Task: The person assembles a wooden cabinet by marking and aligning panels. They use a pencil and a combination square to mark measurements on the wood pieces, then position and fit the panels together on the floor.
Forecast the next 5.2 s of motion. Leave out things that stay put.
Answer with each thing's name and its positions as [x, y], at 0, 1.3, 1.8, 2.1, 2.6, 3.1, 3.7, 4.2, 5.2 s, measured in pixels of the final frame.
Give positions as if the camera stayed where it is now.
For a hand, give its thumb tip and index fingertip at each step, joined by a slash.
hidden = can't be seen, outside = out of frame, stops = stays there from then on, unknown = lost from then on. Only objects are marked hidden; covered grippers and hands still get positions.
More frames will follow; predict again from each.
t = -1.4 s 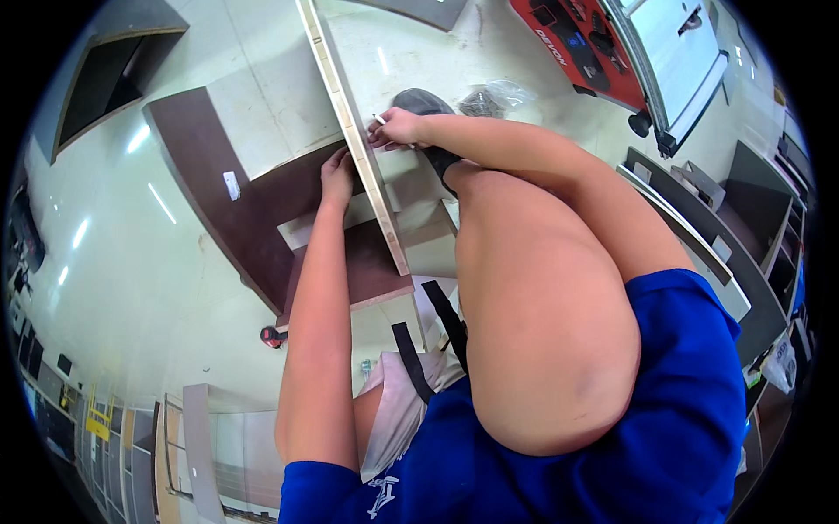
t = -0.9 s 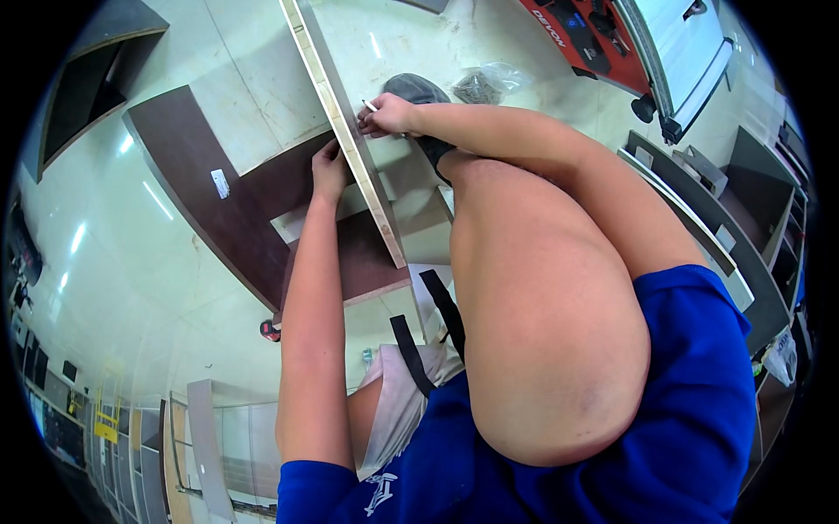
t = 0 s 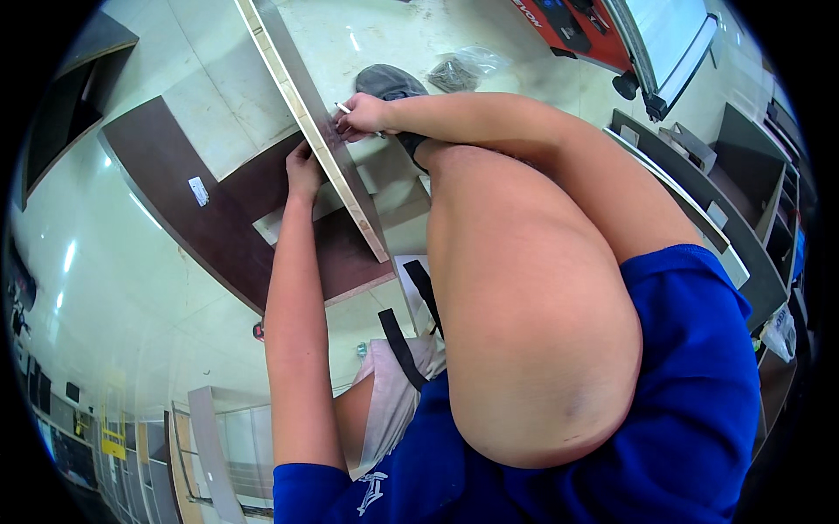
white marking pencil: [353, 115] [355, 112] [360, 87] [250, 68] [219, 189] [310, 150] [309, 137] [322, 141] [323, 139]
left hand: [321, 143]/[326, 136] [326, 149]/[332, 146] [298, 156]/[301, 151] [189, 128]/[200, 91] [231, 187]/[235, 177] [318, 140]/[315, 141] [317, 147]/[308, 137] [324, 143]/[319, 129] [325, 144]/[324, 128]
right hand: [338, 125]/[334, 128] [340, 117]/[338, 125] [337, 84]/[335, 103] outside/[249, 20] [294, 48]/[296, 56] [340, 96]/[343, 94] [342, 99]/[341, 106] [337, 104]/[337, 110] [338, 106]/[339, 113]

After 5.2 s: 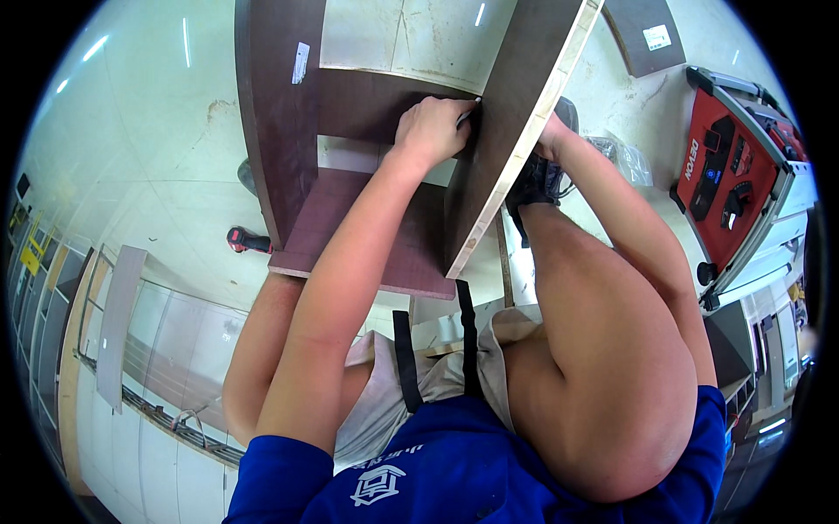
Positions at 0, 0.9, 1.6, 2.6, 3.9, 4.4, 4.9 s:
white marking pencil: [467, 114] [471, 110] [452, 160] [453, 157] [466, 116] [450, 166] [471, 110]
left hand: [467, 121]/[474, 104] [467, 117]/[475, 104] [444, 174]/[453, 158] [445, 170]/[451, 157] [461, 126]/[467, 113] [440, 175]/[444, 168] [463, 120]/[462, 114]

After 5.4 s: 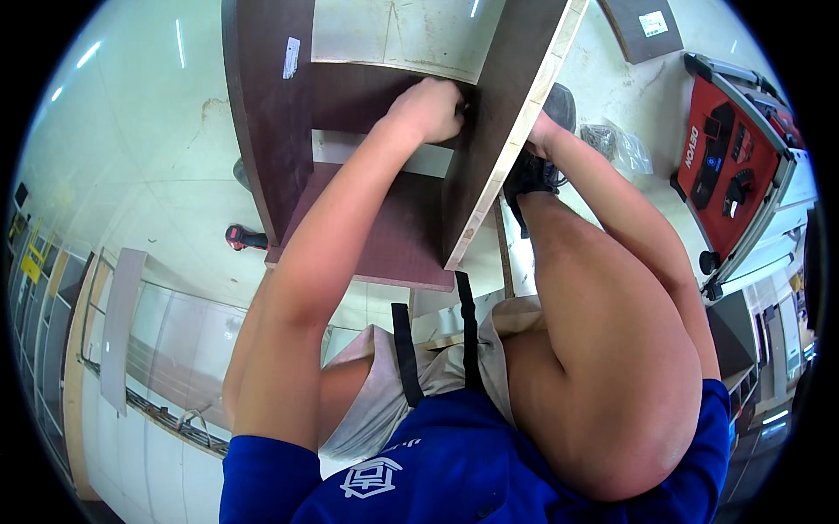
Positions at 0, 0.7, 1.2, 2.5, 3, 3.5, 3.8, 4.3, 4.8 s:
white marking pencil: [461, 109] [451, 145] [458, 38] [449, 149] [389, 151] outside outside [420, 52] [393, 92]
left hand: [455, 118]/[456, 109] [438, 153]/[441, 148] [458, 47]/[458, 32] [444, 158]/[444, 151] [376, 171]/[375, 158] outside [236, 460]/[218, 428] [271, 149]/[271, 135] [318, 107]/[325, 99]
right hand: [490, 100]/[481, 100] [491, 96]/[482, 100] [491, 95]/[481, 98] [488, 98]/[477, 99] [591, 107]/[577, 110] outside [286, 522]/[293, 491] [389, 61]/[394, 66] [366, 89]/[365, 77]

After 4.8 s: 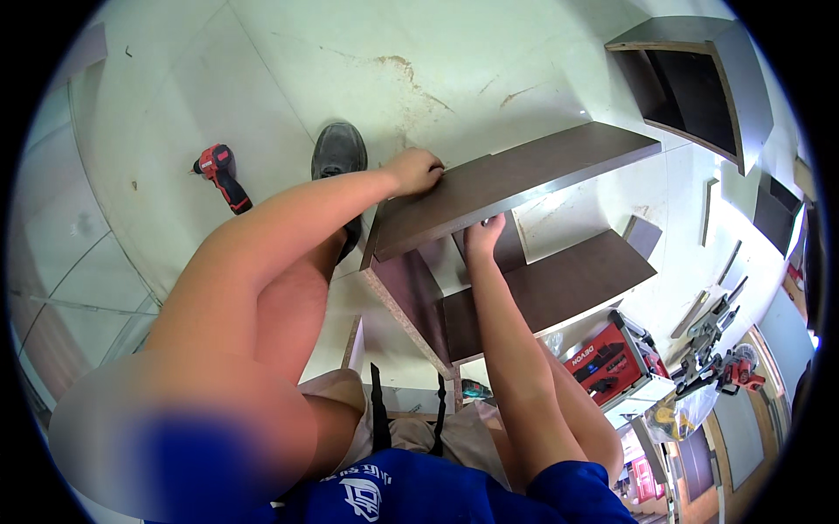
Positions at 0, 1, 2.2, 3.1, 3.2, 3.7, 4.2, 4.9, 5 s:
white marking pencil: [485, 221] hidden hidden hidden hidden [484, 208] [485, 210] [498, 198] [495, 196]
left hand: [439, 174]/[440, 170] [429, 181]/[427, 191] [435, 174]/[423, 193] [447, 162]/[487, 141] [450, 161]/[491, 140] [455, 160]/[497, 140] [422, 169]/[460, 153] [402, 154]/[432, 149] [414, 146]/[435, 141]
right hand: [474, 201]/[478, 192] [456, 192]/[460, 186] [450, 191]/[462, 186] [461, 189]/[477, 176] [467, 186]/[484, 173] [474, 182]/[488, 169] [475, 183]/[491, 170] [505, 188]/[498, 175] [500, 185]/[492, 178]

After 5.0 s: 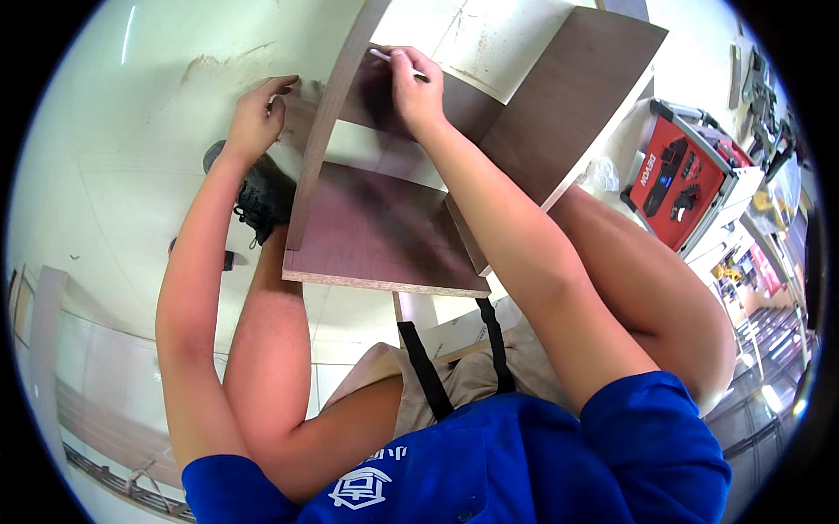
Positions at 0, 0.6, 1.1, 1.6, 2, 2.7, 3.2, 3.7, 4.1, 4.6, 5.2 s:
white marking pencil: [400, 65] [377, 65] [385, 55] [413, 51] [411, 52] [398, 54] [381, 60] [380, 62] [365, 91] [364, 96] [357, 126]
left hand: [279, 99]/[296, 75] [354, 70]/[323, 8] [347, 71]/[329, 13] stops
right hand: [392, 52]/[382, 52] [368, 61]/[373, 57] [373, 56]/[375, 57] [403, 42]/[391, 45] [403, 44]/[393, 43] [393, 52]/[386, 45] [375, 58]/[372, 53] [373, 61]/[372, 54] [362, 89]/[360, 80] [360, 93]/[358, 84] [345, 123]/[341, 114]

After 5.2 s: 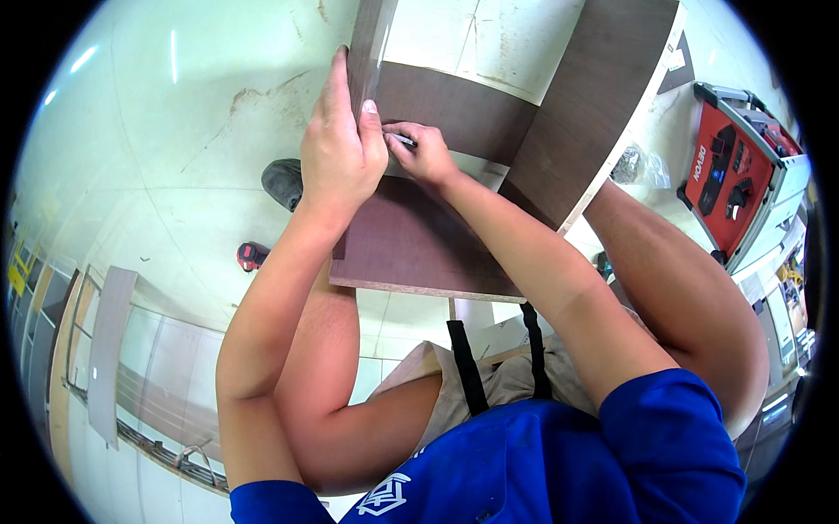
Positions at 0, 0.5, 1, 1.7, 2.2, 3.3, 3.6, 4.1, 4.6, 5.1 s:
white marking pencil: [401, 139] [398, 112] [411, 80] [401, 112] [402, 99] [387, 92] [383, 88] hidden hidden hidden
right hand: [388, 138]/[385, 128] [394, 113]/[391, 106] [405, 80]/[402, 74] [397, 110]/[394, 101] [398, 101]/[394, 93] [390, 112]/[387, 93] [384, 110]/[388, 101] [379, 120]/[386, 113] [376, 138]/[382, 131] [379, 109]/[385, 104]

